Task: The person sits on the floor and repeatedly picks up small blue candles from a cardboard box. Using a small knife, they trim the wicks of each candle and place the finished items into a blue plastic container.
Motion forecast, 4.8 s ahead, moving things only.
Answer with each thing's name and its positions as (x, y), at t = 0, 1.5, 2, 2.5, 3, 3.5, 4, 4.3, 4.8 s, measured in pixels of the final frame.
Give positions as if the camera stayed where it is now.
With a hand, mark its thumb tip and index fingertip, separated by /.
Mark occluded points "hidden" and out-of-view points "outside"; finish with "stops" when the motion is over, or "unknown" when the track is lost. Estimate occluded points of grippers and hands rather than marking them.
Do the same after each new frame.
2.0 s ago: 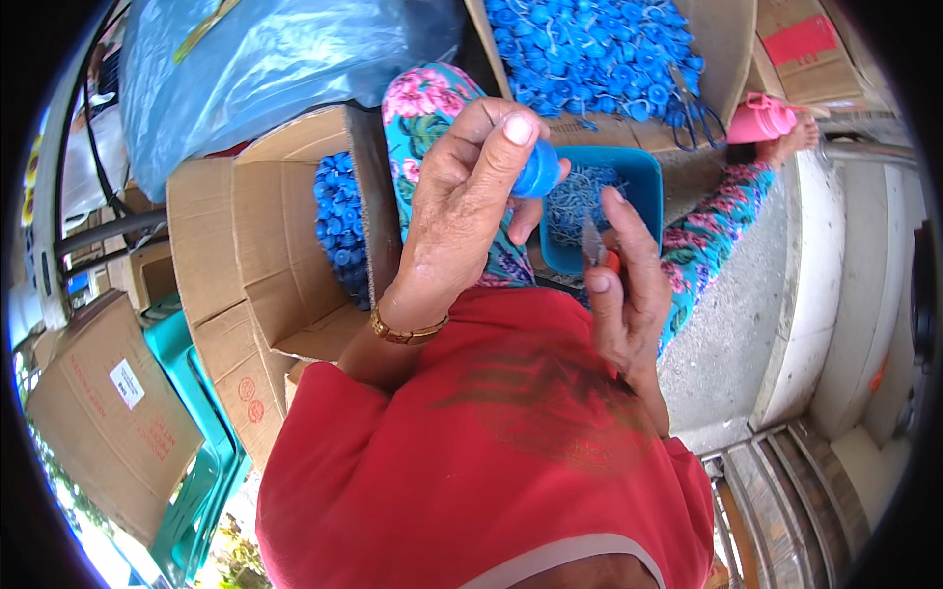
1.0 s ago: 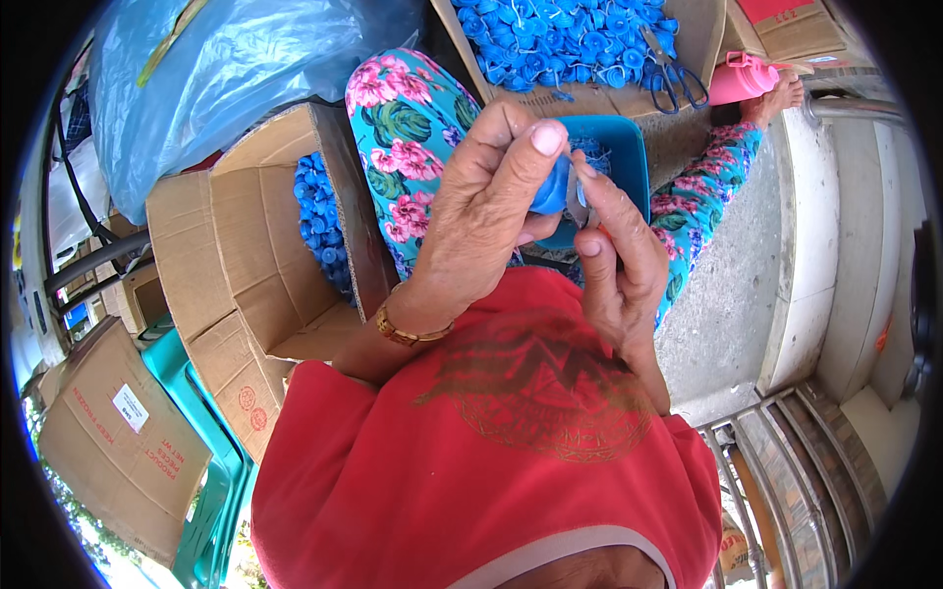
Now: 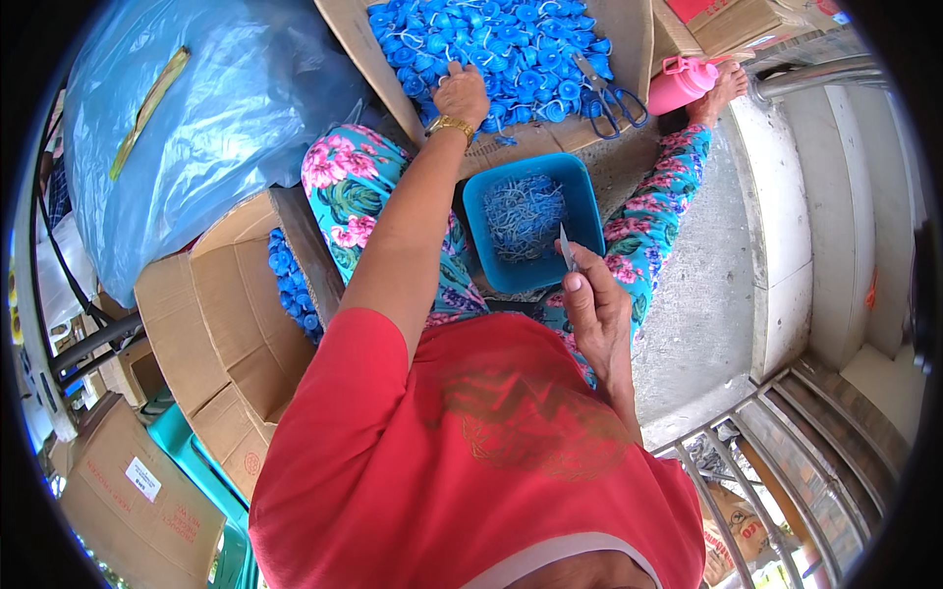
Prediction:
small knife with orange handle: (572, 265) (611, 314) (619, 304) (640, 265) (720, 261) (624, 250) (611, 290) (606, 282) (592, 299)
small blue candle: hidden (600, 227) (592, 229) (577, 240) (527, 249) (539, 222) (570, 237) (570, 228) (577, 238)
left hand: (476, 90)/(468, 76) (589, 261)/(613, 195) (591, 256)/(606, 193) (613, 246)/(622, 228) (531, 217)/(562, 225) (524, 193)/(574, 200) (546, 212)/(589, 217) (562, 233)/(586, 200) (581, 265)/(583, 205)
right hand: (571, 273)/(565, 255) (643, 289)/(603, 231) (633, 282)/(617, 230) (606, 262)/(614, 221) (715, 252)/(729, 220) (623, 258)/(625, 229) (616, 273)/(606, 235) (605, 288)/(607, 245) (587, 304)/(598, 251)

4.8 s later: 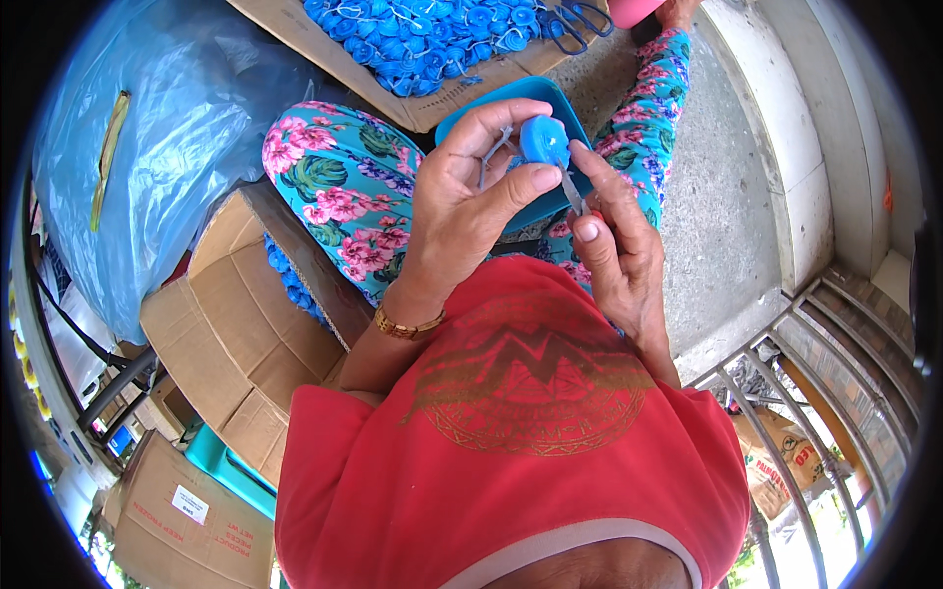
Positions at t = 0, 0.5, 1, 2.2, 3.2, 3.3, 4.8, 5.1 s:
small knife with orange handle: (584, 212) (588, 212) (584, 216) (589, 206) (618, 217) (611, 209) (605, 202) (597, 221)
small blue candle: (544, 143) (543, 151) (543, 166) (549, 189) (409, 183) (256, 250) hidden hidden
small blue candle: hidden hidden hidden hidden hidden hidden (518, 93) (539, 148)
left hand: (556, 171)/(543, 107) (540, 166)/(545, 117) (526, 168)/(550, 133) (518, 177)/(574, 166) (419, 210)/(410, 158) (280, 263)/(257, 237) (521, 51)/(534, 66) (561, 98)/(588, 123)
right hand: (578, 218)/(578, 158) (578, 217)/(579, 157) (578, 222)/(575, 167) (579, 218)/(584, 183) (626, 182)/(612, 169) (616, 179)/(603, 167) (614, 165)/(586, 148) (614, 181)/(568, 152)

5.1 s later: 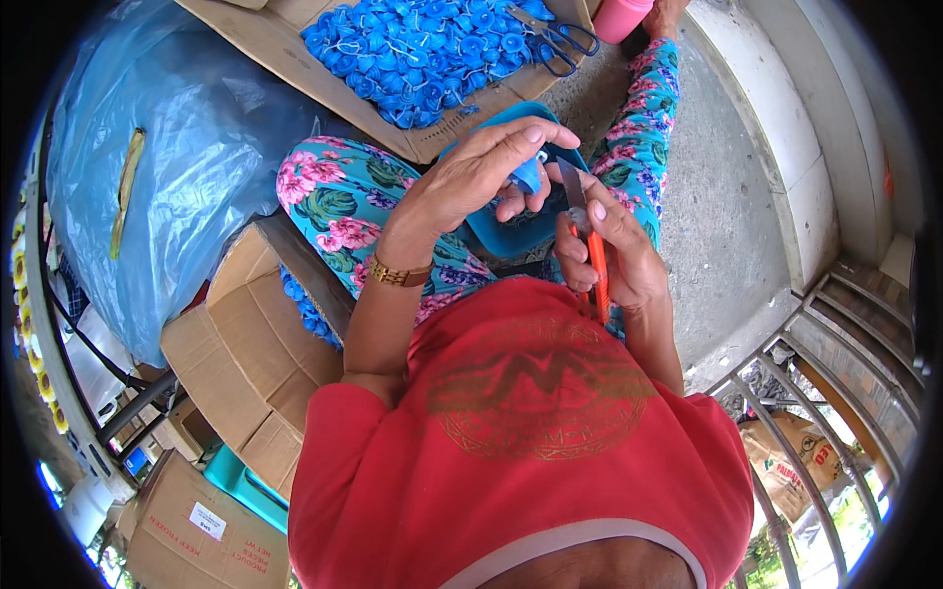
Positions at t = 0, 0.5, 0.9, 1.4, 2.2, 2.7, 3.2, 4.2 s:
small knife with orange handle: (588, 239) (591, 257) (589, 254) (583, 247) (583, 222) (598, 248) (596, 246) (566, 220)
small blue candle: (526, 174) (533, 205) (535, 217) (533, 206) (544, 207) (546, 205) (540, 201) (526, 213)
left hand: (540, 125)/(573, 145) (556, 154)/(560, 127) (563, 178)/(564, 124) (547, 163)/(553, 117) (546, 193)/(575, 167) (542, 177)/(563, 158) (533, 171)/(551, 149) (540, 227)/(575, 175)
right hand: (600, 199)/(557, 174) (610, 219)/(548, 199) (607, 213)/(551, 182) (586, 214)/(552, 182) (587, 209)/(558, 182) (623, 206)/(562, 208) (622, 202)/(555, 183) (571, 237)/(555, 186)

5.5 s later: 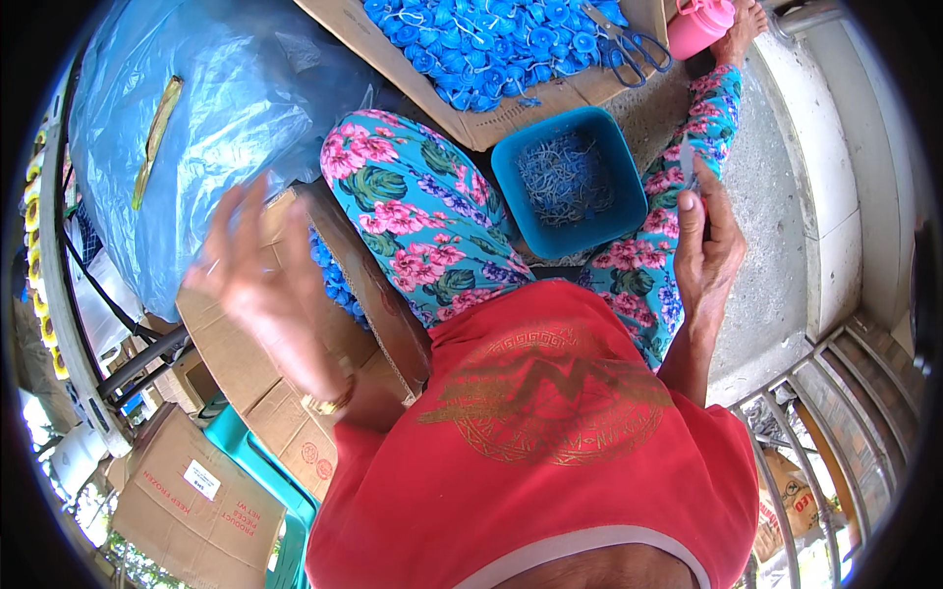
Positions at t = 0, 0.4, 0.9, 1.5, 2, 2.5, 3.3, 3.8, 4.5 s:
small knife with orange handle: (690, 180) (687, 202) (673, 184) (655, 196) (656, 170) (658, 163) (671, 119) (658, 192) (657, 251)
small blue candle: hidden hidden (511, 31) (615, 132) (631, 147) (614, 149) (595, 184) (586, 198) (630, 197)
left hand: (293, 205)/(258, 183) (480, 32)/(481, 40) (487, 21)/(486, 23) (601, 98)/(616, 119) (614, 143)/(618, 143) (642, 160)/(640, 146) (643, 205)/(650, 199) (590, 198)/(594, 158) (627, 224)/(634, 168)
right hand: (684, 193)/(691, 165) (692, 209)/(694, 183) (672, 192)/(673, 170) (638, 198)/(642, 142) (653, 189)/(666, 133) (663, 184)/(669, 129) (671, 135)/(683, 100) (663, 200)/(654, 179) (639, 252)/(665, 188)

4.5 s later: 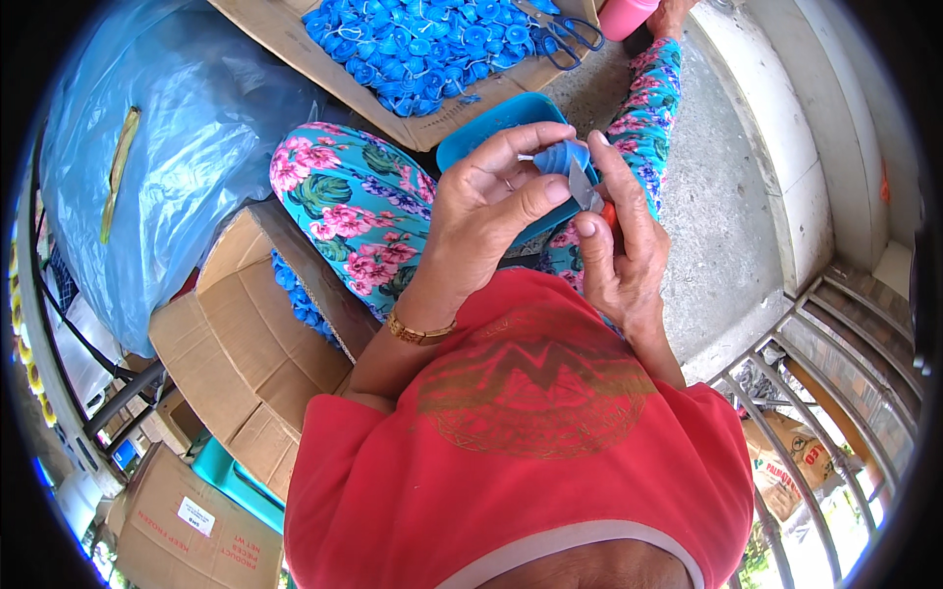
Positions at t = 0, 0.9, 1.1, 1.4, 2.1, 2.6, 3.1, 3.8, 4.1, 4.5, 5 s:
small knife with orange handle: (598, 208) (606, 217) (602, 215) (612, 222) (601, 203) (599, 202) (597, 208) (624, 204) (601, 200) (604, 201) (608, 197)
small blue candle: (561, 159) (563, 177) (563, 178) (576, 183) (558, 148) (555, 160) (552, 166) (545, 147) (555, 146) (559, 160) (569, 169)
left hand: (562, 184)/(563, 132) (565, 211)/(570, 141) (555, 206)/(569, 141) (565, 207)/(579, 143) (567, 162)/(573, 120) (561, 171)/(572, 128) (552, 174)/(572, 131) (536, 144)/(551, 115) (544, 139)/(560, 119) (549, 143)/(571, 139) (557, 157)/(586, 147)
right hand: (582, 213)/(595, 144) (616, 224)/(587, 158) (605, 223)/(588, 160) (623, 206)/(595, 143) (589, 212)/(591, 145) (592, 210)/(587, 153) (597, 221)/(582, 158) (630, 185)/(601, 149) (592, 200)/(596, 147) (590, 205)/(595, 145) (591, 202)/(600, 156)

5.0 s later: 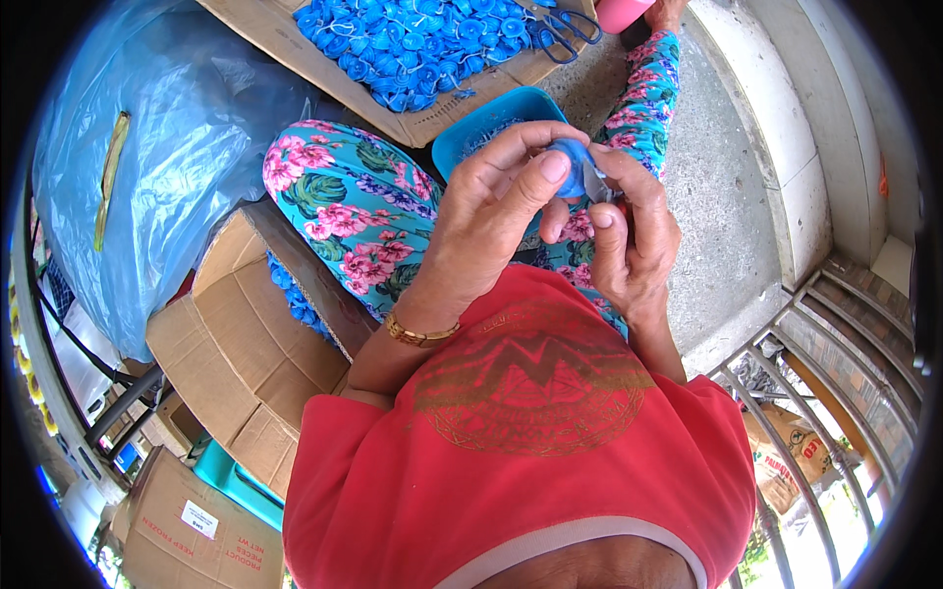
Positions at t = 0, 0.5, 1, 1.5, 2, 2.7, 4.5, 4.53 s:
small knife with orange handle: (609, 196) (601, 201) (608, 211) (573, 205) (561, 191) (567, 211) (571, 229) (571, 228)
small blue candle: (569, 168) (567, 174) (547, 178) hidden hidden hidden hidden hidden
small blue candle: hidden hidden hidden hidden hidden (456, 55) (510, 174) (509, 174)
left hand: (556, 156)/(586, 144) (558, 160)/(583, 147) (523, 146)/(577, 175) (220, 265)/(198, 239) (397, 60)/(377, 45) (471, 65)/(459, 39) (544, 192)/(524, 152) (544, 190)/(522, 150)
right hand: (591, 201)/(600, 154) (600, 207)/(599, 160) (619, 164)/(583, 142) (572, 163)/(544, 149) (557, 153)/(533, 155) (564, 174)/(538, 168) (590, 186)/(535, 154) (590, 185)/(536, 153)

